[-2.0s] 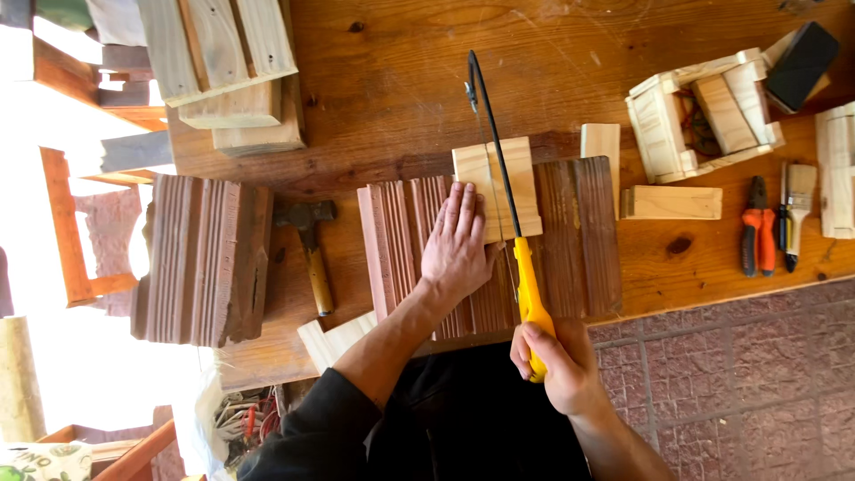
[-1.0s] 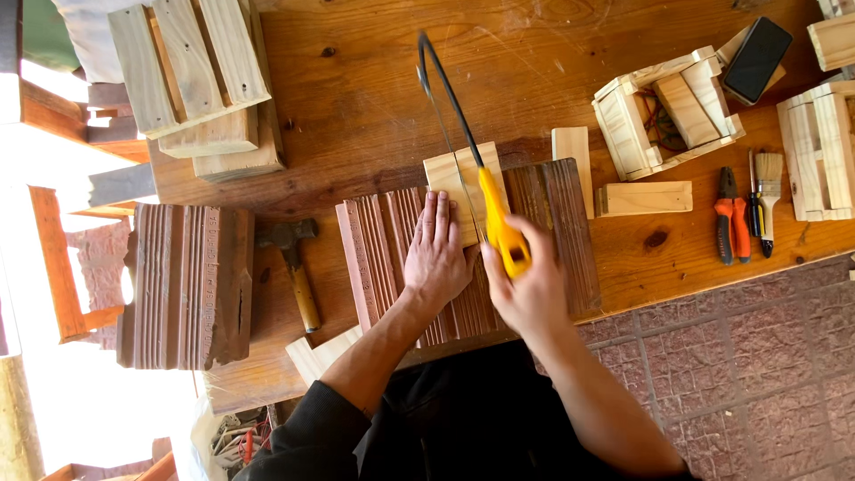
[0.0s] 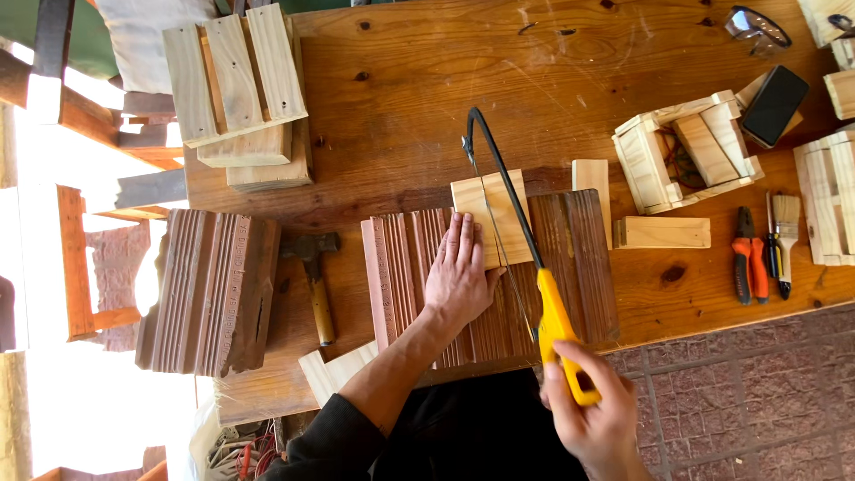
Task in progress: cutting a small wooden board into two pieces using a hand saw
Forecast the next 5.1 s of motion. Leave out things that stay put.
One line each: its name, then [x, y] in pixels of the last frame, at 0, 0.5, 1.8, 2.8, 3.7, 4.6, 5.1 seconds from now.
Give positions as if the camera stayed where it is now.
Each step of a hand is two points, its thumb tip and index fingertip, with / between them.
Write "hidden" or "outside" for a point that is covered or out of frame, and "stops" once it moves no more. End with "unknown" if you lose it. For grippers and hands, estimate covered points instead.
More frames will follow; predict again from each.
hacksaw with yellow handle: [536, 254] [509, 149] [494, 148] [512, 204] [535, 281] [501, 166] [537, 275]
right hand: [547, 367]/[551, 345] [512, 236]/[513, 214] [502, 232]/[500, 210] [524, 308]/[525, 296] [543, 416]/[547, 409] [502, 255]/[500, 237] [548, 412]/[552, 402]

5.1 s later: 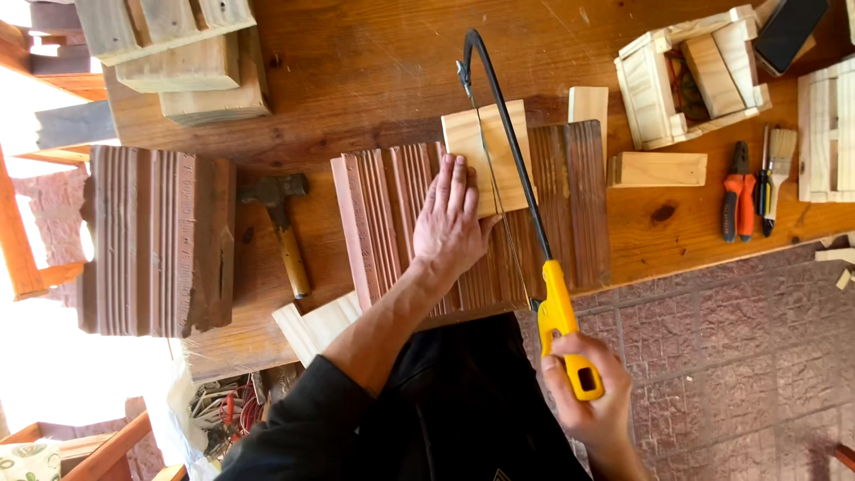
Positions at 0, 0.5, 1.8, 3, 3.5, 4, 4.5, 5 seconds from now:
hacksaw with yellow handle: [537, 218] [551, 211] [590, 236] [544, 185] [543, 187] [552, 190] stops
small square wooden board: [488, 159] [490, 158] [495, 165] [496, 176] stops
left hand: [500, 217]/[470, 167] [505, 218]/[475, 171] [502, 224]/[476, 178] [495, 231]/[473, 192] [433, 107]/[374, 65] [449, 110]/[414, 72] [441, 131]/[417, 78] [422, 107]/[409, 116]
right hand: [545, 362]/[551, 353] [574, 358]/[578, 339] [607, 369]/[608, 360] [565, 306]/[571, 291] [562, 312]/[566, 294] [573, 313]/[578, 298] [569, 309]/[577, 295] [566, 317]/[573, 302]

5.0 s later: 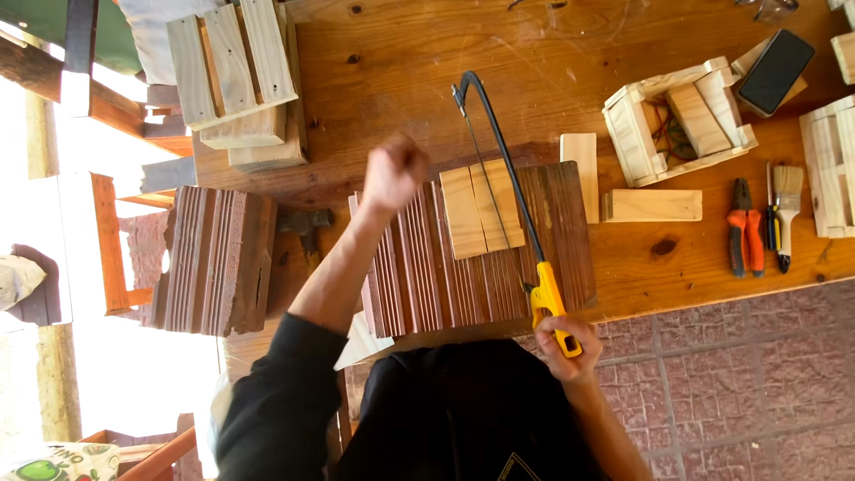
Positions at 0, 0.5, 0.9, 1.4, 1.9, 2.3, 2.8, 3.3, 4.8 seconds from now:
hacksaw with yellow handle: [526, 216] [530, 217] [525, 216] [534, 210] [575, 195] [599, 186] [534, 196] [511, 190] [488, 148]
left hand: [417, 154]/[407, 161] [352, 247]/[323, 257] [336, 225]/[312, 246] [445, 228]/[448, 204] [485, 252]/[472, 213] [478, 255]/[464, 205] [450, 169]/[437, 161] [461, 156]/[459, 165] [473, 150]/[461, 166]
right hand: [541, 333]/[545, 319] [543, 334]/[546, 321] [540, 333]/[543, 320] [547, 321]/[567, 290] [588, 321]/[590, 317] [604, 325]/[608, 324] [553, 315]/[558, 317] [514, 314]/[522, 317] [475, 260]/[484, 284]

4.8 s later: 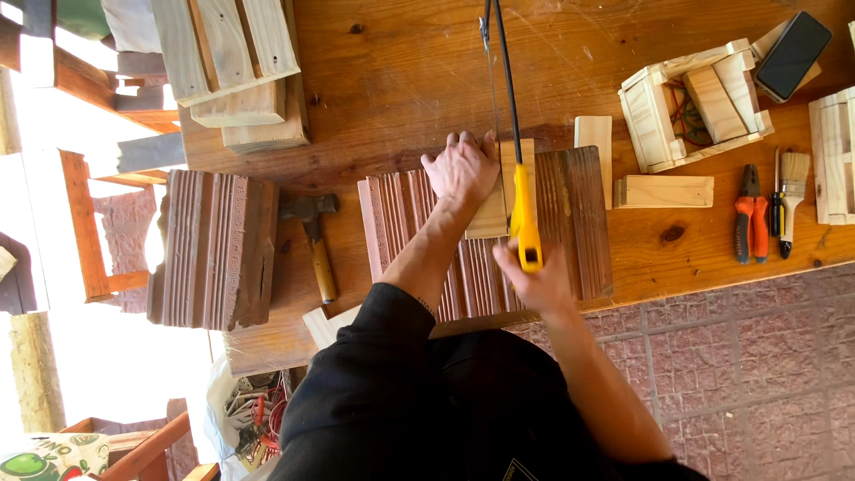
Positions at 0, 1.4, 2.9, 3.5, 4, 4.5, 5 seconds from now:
hacksaw with yellow handle: [516, 134] [498, 126] [504, 96] [535, 234] [522, 163] [506, 112] [531, 237]
left hand: [492, 134]/[476, 150] [484, 131]/[470, 150] [483, 132]/[467, 152] [476, 128]/[468, 155] stops
right hand: [499, 252]/[509, 277] [481, 256]/[500, 281] [516, 177]/[503, 206] [563, 352]/[544, 378] [546, 269]/[531, 295] [522, 216]/[508, 245] [555, 355]/[543, 379]

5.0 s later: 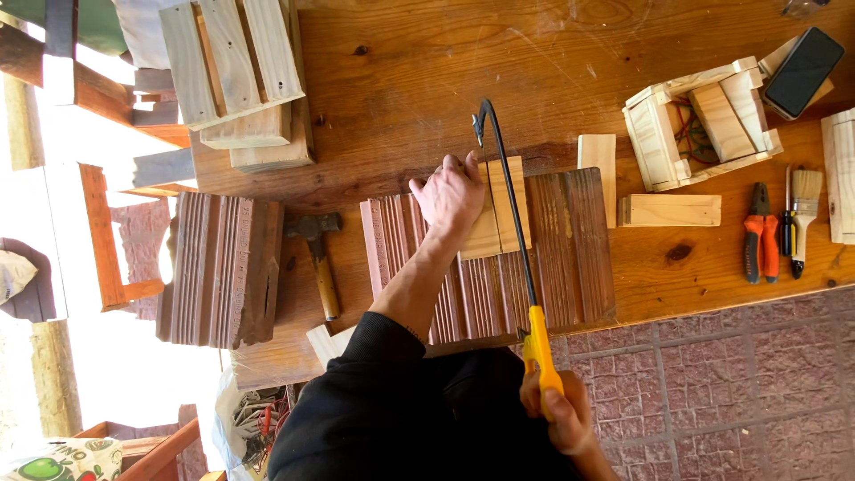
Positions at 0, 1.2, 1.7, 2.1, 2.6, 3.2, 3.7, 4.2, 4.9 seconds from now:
hacksaw with yellow handle: [525, 265] [508, 205] [500, 166] [519, 240] [509, 195] [524, 191] [519, 184] [519, 200] [524, 192]
right hand: [547, 386]/[536, 408] [502, 318]/[511, 337] [489, 284]/[502, 309] [512, 357]/[524, 383] [503, 327]/[514, 350] [513, 318]/[518, 336] [512, 308]/[516, 325] [509, 323]/[521, 347] [512, 322]/[522, 343]

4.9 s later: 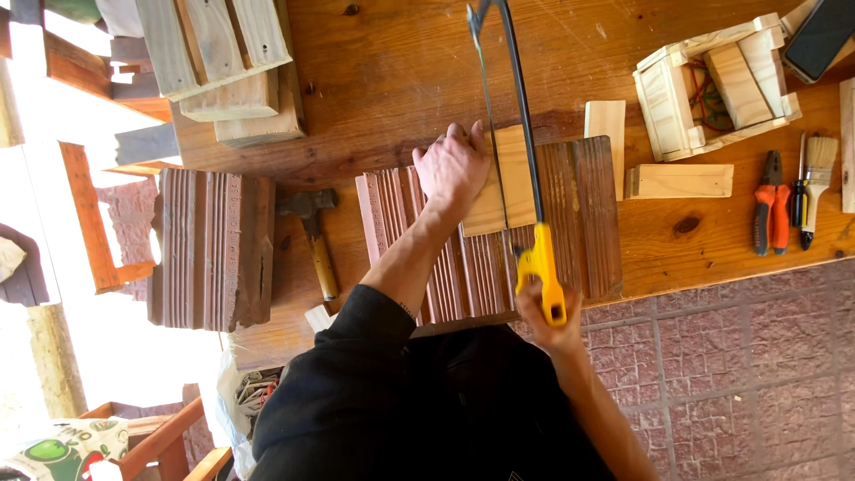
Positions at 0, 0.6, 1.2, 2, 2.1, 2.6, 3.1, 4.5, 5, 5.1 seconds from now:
hacksaw with yellow handle: [532, 160] [538, 191] [541, 150] [541, 184] [536, 172] [529, 147] [529, 180] [534, 164] [532, 187] [530, 179]
right hand: [518, 298]/[528, 319] [524, 315]/[540, 342] [521, 284]/[525, 303] [527, 302]/[532, 318] [523, 306]/[530, 324] [519, 287]/[529, 305] [517, 307]/[524, 327] [523, 305]/[533, 330] [523, 315]/[536, 344] [515, 305]/[529, 332]

